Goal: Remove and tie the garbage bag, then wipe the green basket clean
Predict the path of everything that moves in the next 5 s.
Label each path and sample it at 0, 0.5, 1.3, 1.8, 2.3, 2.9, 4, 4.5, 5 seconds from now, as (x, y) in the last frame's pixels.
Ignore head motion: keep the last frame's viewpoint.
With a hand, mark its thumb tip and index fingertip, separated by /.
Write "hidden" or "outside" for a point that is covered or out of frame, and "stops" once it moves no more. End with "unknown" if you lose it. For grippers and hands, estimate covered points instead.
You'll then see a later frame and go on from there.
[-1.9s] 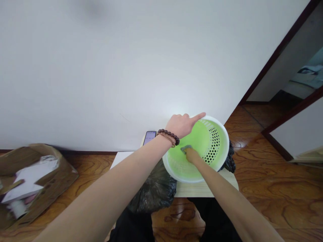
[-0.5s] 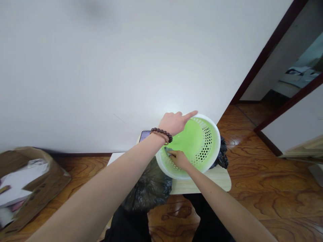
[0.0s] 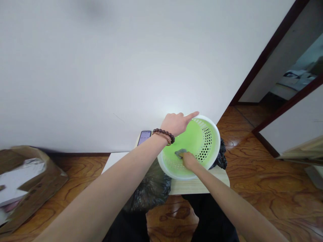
green perforated basket with white rim: (189, 146) (190, 146) (189, 146) (190, 146) (189, 146) (190, 146) (191, 151) (182, 148) (184, 147)
small grey wiping cloth: (181, 153) (192, 147) (189, 144) (190, 145) (187, 148) (183, 153) (188, 152) (186, 148) (170, 151)
left hand: (189, 121)/(198, 111) (191, 122)/(200, 113) (191, 121)/(200, 112) (191, 121)/(198, 112) (191, 121)/(197, 112) (195, 121)/(198, 112) (183, 130)/(185, 119) (196, 128)/(199, 118) (199, 128)/(196, 123)
right hand: (184, 158)/(180, 157) (194, 154)/(192, 155) (188, 150)/(187, 151) (192, 148)/(190, 150) (187, 152)/(185, 153) (188, 158)/(184, 158) (191, 157)/(187, 157) (187, 153)/(185, 154) (172, 154)/(170, 153)

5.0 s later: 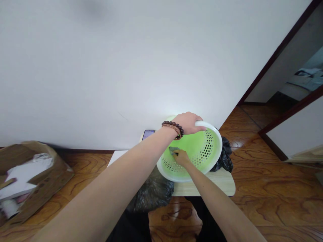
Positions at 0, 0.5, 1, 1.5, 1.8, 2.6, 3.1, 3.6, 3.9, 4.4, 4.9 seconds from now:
small grey wiping cloth: (174, 151) (183, 148) (189, 143) (186, 147) (174, 149) (180, 148) (169, 151) (170, 151) (188, 151) (180, 155) (169, 151)
left hand: (205, 128)/(201, 123) (189, 128)/(197, 127) (189, 129)/(195, 127) (191, 130)/(197, 128) (191, 130)/(197, 128) (189, 129)/(196, 127) (187, 129)/(194, 127) (186, 129)/(194, 126) (187, 129)/(195, 126) stops
right hand: (175, 154)/(173, 152) (185, 152)/(182, 152) (189, 150)/(188, 151) (185, 152)/(183, 153) (176, 152)/(174, 151) (181, 152)/(179, 153) (173, 157)/(169, 155) (173, 156)/(170, 153) (193, 156)/(189, 157) (184, 158)/(179, 157) (167, 153)/(164, 152)

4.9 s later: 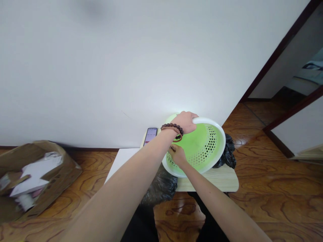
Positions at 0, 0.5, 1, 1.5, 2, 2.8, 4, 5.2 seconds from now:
small grey wiping cloth: (172, 148) (173, 149) (184, 148) (191, 144) (190, 147) (197, 145) (199, 142) (175, 148)
left hand: (191, 126)/(198, 125) (192, 126)/(199, 125) (190, 126)/(197, 125) (192, 126)/(198, 124) (188, 127)/(195, 125) (187, 124)/(194, 106) (202, 122)/(209, 108) (195, 117)/(195, 114)
right hand: (171, 150)/(167, 149) (173, 151)/(169, 149) (185, 152)/(182, 152) (194, 150)/(191, 150) (191, 152)/(189, 153) (193, 152)/(190, 152) (197, 150)/(195, 151) (178, 151)/(177, 150)

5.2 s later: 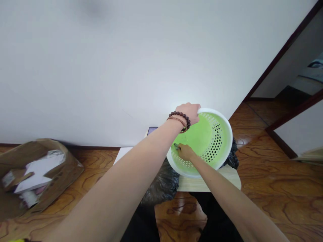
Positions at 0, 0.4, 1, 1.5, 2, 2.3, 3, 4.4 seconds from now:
green perforated basket with white rim: (199, 143) (200, 142) (201, 143) (199, 142) (190, 144) (189, 144) (198, 142) (195, 144)
small grey wiping cloth: (177, 147) (185, 148) (179, 150) (179, 150) (180, 156) (179, 156) (177, 146) (186, 149)
left hand: (198, 115)/(197, 112) (200, 114)/(198, 112) (199, 114)/(198, 111) (195, 117)/(197, 112) (202, 127)/(204, 124) (200, 128)/(202, 125) (199, 116)/(200, 113) (196, 119)/(200, 115)
right hand: (180, 150)/(179, 149) (189, 151)/(187, 149) (183, 151)/(181, 151) (185, 153)/(182, 152) (188, 161)/(184, 159) (186, 159)/(182, 156) (177, 149)/(175, 147) (190, 153)/(186, 153)

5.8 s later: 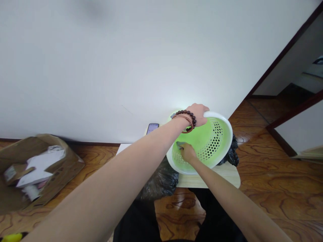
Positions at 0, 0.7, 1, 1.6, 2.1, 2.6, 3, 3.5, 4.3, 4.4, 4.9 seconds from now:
small grey wiping cloth: (181, 145) (179, 148) (183, 147) (180, 147) (178, 147) (175, 146) (185, 146) (203, 142) (173, 138) (176, 143) (177, 141)
left hand: (203, 120)/(206, 118) (202, 119)/(207, 118) (197, 119)/(204, 117) (198, 119)/(204, 118) (202, 120)/(206, 116) (197, 119)/(203, 117) (194, 119)/(204, 112) (189, 120)/(207, 101) (203, 116)/(206, 105) (202, 115)/(205, 106) (207, 116)/(210, 107)
right hand: (182, 149)/(179, 148) (180, 149)/(177, 147) (188, 150)/(184, 150) (184, 150)/(181, 151) (172, 144)/(169, 144) (177, 149)/(174, 148) (190, 151)/(187, 151) (200, 148)/(199, 149) (173, 142)/(171, 141) (179, 145)/(177, 145) (175, 145)/(172, 144)

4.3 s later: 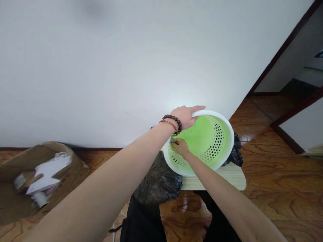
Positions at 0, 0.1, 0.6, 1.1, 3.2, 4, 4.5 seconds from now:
small grey wiping cloth: (173, 141) (177, 145) (177, 143) (177, 147) hidden (194, 137) hidden
left hand: (199, 118)/(202, 106) (198, 117)/(201, 107) (203, 117)/(206, 108) (200, 117)/(201, 113) (200, 119)/(198, 118) (192, 120)/(193, 115) (197, 122)/(198, 119)
right hand: (173, 144)/(171, 143) (180, 147)/(177, 147) (175, 147)/(173, 147) (182, 150)/(178, 149) (177, 141)/(175, 141) (191, 142)/(191, 143) (186, 144)/(186, 143)

